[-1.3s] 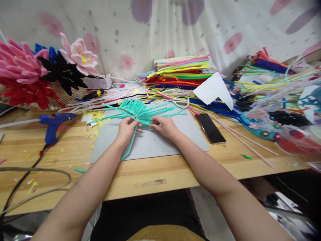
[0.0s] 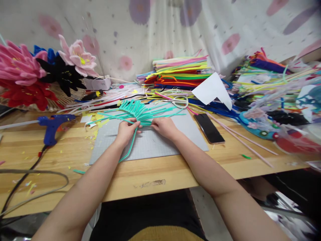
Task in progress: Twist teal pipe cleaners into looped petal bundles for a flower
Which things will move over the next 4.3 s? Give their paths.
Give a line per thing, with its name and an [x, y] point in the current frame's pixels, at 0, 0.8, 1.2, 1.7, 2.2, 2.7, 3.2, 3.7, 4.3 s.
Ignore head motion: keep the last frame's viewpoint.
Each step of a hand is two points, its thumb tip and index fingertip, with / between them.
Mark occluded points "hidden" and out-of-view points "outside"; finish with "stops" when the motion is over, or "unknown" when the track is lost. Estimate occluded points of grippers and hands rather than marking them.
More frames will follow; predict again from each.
teal pipe cleaner bundle: [137, 114] [138, 115] [140, 116] [137, 113] [136, 113] [134, 113] [135, 113] [137, 111] [128, 106]
left hand: [142, 121]/[138, 120] [145, 123]/[140, 119] [145, 122]/[141, 119] [141, 121]/[131, 114] [137, 126]/[132, 119] [136, 125]/[137, 122] [139, 121]/[138, 121] [142, 121]/[138, 122] [133, 111]/[130, 115]
right hand: [152, 125]/[152, 126] [142, 127]/[143, 127] [144, 125]/[143, 126] [140, 124]/[140, 122] [140, 124]/[139, 120] [137, 123]/[136, 120] [139, 125]/[140, 114] [141, 123]/[139, 112] [135, 119]/[135, 106]

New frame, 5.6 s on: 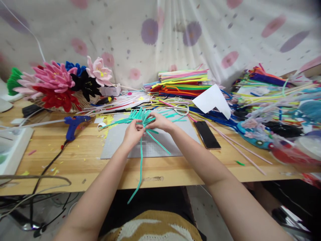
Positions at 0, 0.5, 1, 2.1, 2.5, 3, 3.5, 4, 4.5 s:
teal pipe cleaner bundle: [142, 118] [143, 119] [143, 120] [141, 119] [140, 119] [137, 116] [135, 117] stops
left hand: [147, 129]/[142, 122] [146, 133]/[144, 122] [145, 132]/[142, 123] [141, 127]/[135, 123] [146, 125]/[144, 127] [143, 121]/[140, 123] [139, 121]/[136, 123] [141, 121]/[139, 124] [142, 121]/[138, 124]
right hand: [146, 128]/[146, 120] [146, 131]/[146, 121] [147, 130]/[146, 121] [146, 125]/[150, 115] [146, 128]/[146, 116] [149, 112]/[146, 117] [151, 126]/[151, 128] [154, 123]/[155, 125] [154, 120]/[154, 121]

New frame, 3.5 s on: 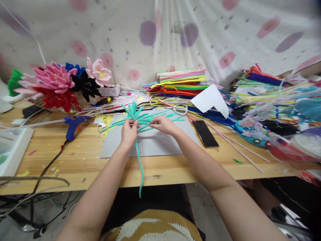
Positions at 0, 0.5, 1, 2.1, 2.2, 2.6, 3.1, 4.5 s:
teal pipe cleaner bundle: [134, 117] [136, 119] [136, 119] [137, 117] [137, 117] [137, 117] [138, 116] [143, 117]
left hand: [138, 120]/[135, 123] [140, 121]/[138, 124] [141, 120]/[137, 124] [142, 121]/[139, 121] [142, 121]/[140, 121] [142, 120]/[141, 120] [144, 118]/[141, 120] [149, 125]/[147, 123]
right hand: [150, 126]/[150, 127] [153, 122]/[154, 124] [152, 120]/[153, 121] [152, 120]/[152, 121] [152, 119]/[152, 121] [153, 120]/[152, 123] [153, 120]/[154, 124] [150, 127]/[151, 127]

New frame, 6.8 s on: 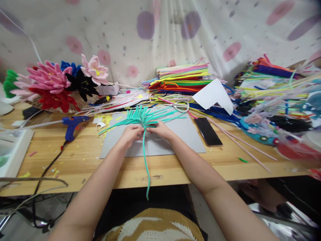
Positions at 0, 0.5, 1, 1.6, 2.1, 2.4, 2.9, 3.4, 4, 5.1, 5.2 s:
teal pipe cleaner bundle: [143, 119] [143, 119] [142, 118] [143, 117] [143, 117] [145, 117] [148, 117] [151, 118] [150, 119] [145, 119] [145, 119]
left hand: [147, 128]/[145, 130] [145, 131]/[145, 130] [146, 126]/[144, 127] [145, 126]/[146, 126] [146, 126]/[146, 125] [148, 124]/[146, 126] [148, 123]/[147, 123] [151, 127]/[151, 124] [151, 129]/[151, 125] [150, 126]/[147, 128] [150, 127]/[148, 128]
right hand: [146, 130]/[146, 128] [146, 131]/[146, 130] [145, 129]/[146, 124] [145, 126]/[148, 124] [145, 126]/[147, 123] [147, 126]/[148, 125] [151, 125]/[152, 125] [153, 127]/[152, 125] [152, 128]/[152, 126] [148, 129]/[150, 123] [148, 130]/[150, 124]

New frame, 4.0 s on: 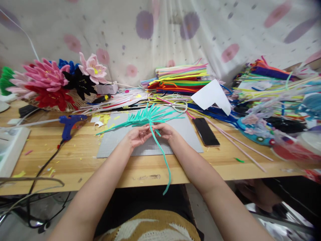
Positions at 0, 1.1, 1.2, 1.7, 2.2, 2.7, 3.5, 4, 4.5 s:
teal pipe cleaner bundle: [148, 118] [143, 118] [143, 118] [142, 119] [141, 116] [140, 114] [136, 111] stops
white-handled scissors: [176, 106] [176, 106] [176, 106] [176, 106] [176, 106] [176, 106] [172, 117] [160, 122] [158, 122]
left hand: [149, 128]/[149, 125] [148, 126]/[145, 128] [148, 126]/[146, 128] [151, 127]/[147, 130] [151, 121]/[144, 124] [147, 118]/[143, 120] [139, 111]/[137, 112] [139, 111]/[135, 115] [138, 111]/[134, 116]
right hand: [150, 127]/[150, 126] [146, 129]/[148, 122] [146, 130]/[148, 123] [148, 131]/[146, 126] [155, 124]/[155, 119] [183, 107]/[181, 106] [172, 123]/[176, 122] [160, 129]/[163, 129] [158, 128]/[161, 129]

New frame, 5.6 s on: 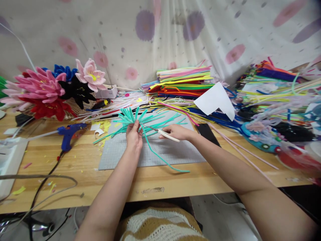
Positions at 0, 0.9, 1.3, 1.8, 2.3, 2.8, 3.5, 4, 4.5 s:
teal pipe cleaner bundle: [135, 120] [135, 121] [137, 121] [136, 120] [139, 121] [139, 124] [140, 124] [144, 122] [140, 126]
white-handled scissors: [160, 132] [158, 132] [160, 130] [180, 115] [173, 108] [176, 113] stops
left hand: [139, 120]/[135, 125] [138, 120]/[136, 124] [142, 121]/[140, 124] [142, 123]/[140, 124] [146, 125]/[143, 127] [150, 131]/[147, 134] [148, 128]/[143, 135] [148, 129]/[143, 133] [145, 130]/[139, 135]
right hand: [159, 138]/[167, 139] [157, 136]/[166, 137] [159, 136]/[166, 135] [179, 120]/[181, 114] [167, 111]/[167, 110] [152, 132]/[158, 132] [154, 134]/[162, 134] [155, 134]/[161, 135] [152, 135]/[158, 138]

